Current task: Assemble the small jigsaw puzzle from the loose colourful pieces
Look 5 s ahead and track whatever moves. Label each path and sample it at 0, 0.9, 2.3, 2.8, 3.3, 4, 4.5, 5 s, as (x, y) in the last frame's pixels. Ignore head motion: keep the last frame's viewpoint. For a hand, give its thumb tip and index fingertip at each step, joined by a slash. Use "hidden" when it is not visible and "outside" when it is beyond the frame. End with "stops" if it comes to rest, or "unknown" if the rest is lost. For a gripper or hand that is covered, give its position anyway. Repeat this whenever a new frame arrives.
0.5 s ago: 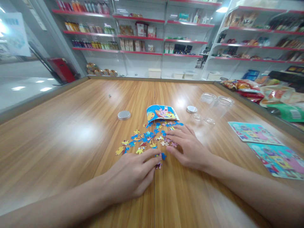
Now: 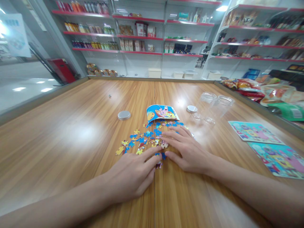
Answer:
joined cluster of puzzle pieces: (160, 160) (161, 165) (164, 168) stops
pink and yellow puzzle piece: (164, 144) (164, 144) (164, 153) (164, 154) (165, 155) stops
left hand: (153, 168)/(163, 160) (150, 172)/(165, 166) (153, 178)/(166, 172) (145, 166)/(161, 161) (145, 174)/(163, 173) (144, 171)/(163, 168) (142, 173)/(161, 169) (145, 175)/(163, 174)
right hand: (167, 153)/(161, 142) (171, 144)/(165, 140) (169, 152)/(168, 154) (169, 153)/(167, 153) (169, 153)/(171, 154) (177, 150)/(172, 152) (170, 156)/(167, 156) (172, 156)/(170, 155)

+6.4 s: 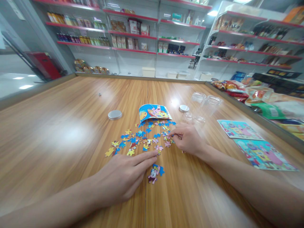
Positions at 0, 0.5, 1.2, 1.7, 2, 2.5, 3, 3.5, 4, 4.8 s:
multicoloured puzzle piece: hidden hidden hidden hidden hidden hidden hidden hidden (142, 139) (141, 145)
left hand: (142, 171)/(159, 159) (142, 172)/(158, 162) (144, 174)/(160, 167) (143, 174)/(161, 167) (144, 174)/(160, 167) (143, 175)/(160, 167) (143, 175)/(160, 166) (144, 175)/(160, 166) (141, 160)/(144, 146) (143, 165)/(146, 156)
right hand: (176, 135)/(169, 138) (171, 136)/(169, 136) (169, 135)/(165, 133) (165, 137)/(162, 127) (163, 141)/(159, 128) (161, 144)/(156, 130) (166, 139)/(161, 141) (164, 143)/(156, 139) (164, 143)/(157, 140) (159, 161)/(149, 147)

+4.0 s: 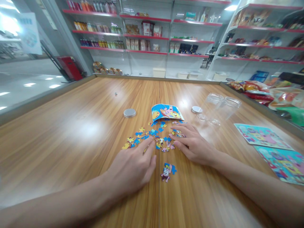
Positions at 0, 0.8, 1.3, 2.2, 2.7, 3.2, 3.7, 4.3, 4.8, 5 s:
joined cluster of puzzle pieces: (168, 172) (168, 172) (168, 172) (167, 168) (170, 170) (172, 170) (169, 167) (164, 159) (164, 158) (163, 156)
multicoloured puzzle piece: (155, 138) (154, 144) (170, 170) (165, 163) (167, 164) (170, 164) (166, 162) hidden hidden hidden
pink patterned puzzle piece: hidden hidden hidden hidden hidden hidden (178, 146) (171, 147) (173, 154) (173, 153)
left hand: (154, 158)/(157, 144) (155, 163)/(159, 155) (161, 183)/(169, 180) (159, 179)/(164, 176) (158, 164)/(165, 153) (159, 175)/(171, 166) (160, 167)/(166, 152) (158, 169)/(167, 163) (157, 167)/(166, 163) (157, 165)/(165, 161)
right hand: (176, 143)/(169, 139) (171, 160)/(161, 146) (170, 164)/(160, 148) (176, 154)/(167, 150) (180, 143)/(172, 142) (181, 148)/(171, 146) (181, 144)/(178, 147) (172, 149)/(175, 147) (181, 150)/(178, 154) (179, 156)/(179, 153)

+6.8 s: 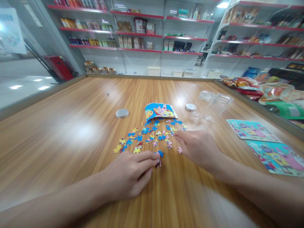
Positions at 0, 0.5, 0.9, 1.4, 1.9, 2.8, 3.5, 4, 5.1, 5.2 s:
joined cluster of puzzle pieces: (159, 159) (163, 170) (163, 170) (163, 169) (163, 167) (163, 162) (162, 160) (162, 160) (162, 164) (162, 164)
pink puzzle piece: (180, 150) (180, 150) (178, 157) (176, 165) (175, 166) (169, 166) (168, 155) (167, 153) (164, 139) (164, 139)
left hand: (150, 170)/(162, 166) (153, 181)/(166, 178) (153, 181)/(165, 178) (153, 181)/(165, 177) (152, 178)/(165, 173) (150, 175)/(163, 169) (151, 173)/(166, 167) (150, 174)/(165, 167) (151, 166)/(160, 152) (151, 166)/(160, 152)
right hand: (180, 140)/(179, 142) (184, 146)/(187, 151) (180, 156)/(184, 160) (183, 162)/(182, 164) (185, 163)/(183, 167) (180, 165)/(174, 164) (181, 151)/(175, 148) (178, 157)/(173, 159) (180, 155)/(170, 137) (181, 152)/(176, 136)

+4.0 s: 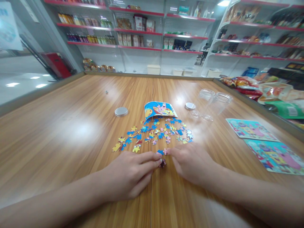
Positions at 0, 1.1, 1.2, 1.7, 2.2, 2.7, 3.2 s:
pink puzzle piece: (166, 151) (163, 137) (163, 137) (163, 137) hidden hidden hidden
blue and pink puzzle piece: hidden hidden hidden (170, 138) (170, 144) (169, 151) (169, 153)
left hand: (149, 173)/(164, 165) (150, 165)/(160, 150) (150, 165)/(159, 151) (150, 165)/(159, 151) (151, 173)/(163, 163) (149, 168)/(162, 162) (149, 165)/(159, 160)
right hand: (177, 156)/(172, 157) (179, 153)/(169, 136) (180, 151)/(175, 135) (181, 151)/(176, 147) (176, 146)/(174, 144) (174, 154)/(170, 152) (171, 155)/(172, 152)

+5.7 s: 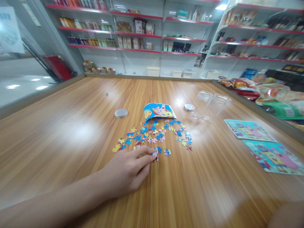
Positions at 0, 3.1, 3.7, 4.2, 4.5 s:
joined cluster of puzzle pieces: (156, 153) hidden hidden (167, 159) (158, 159)

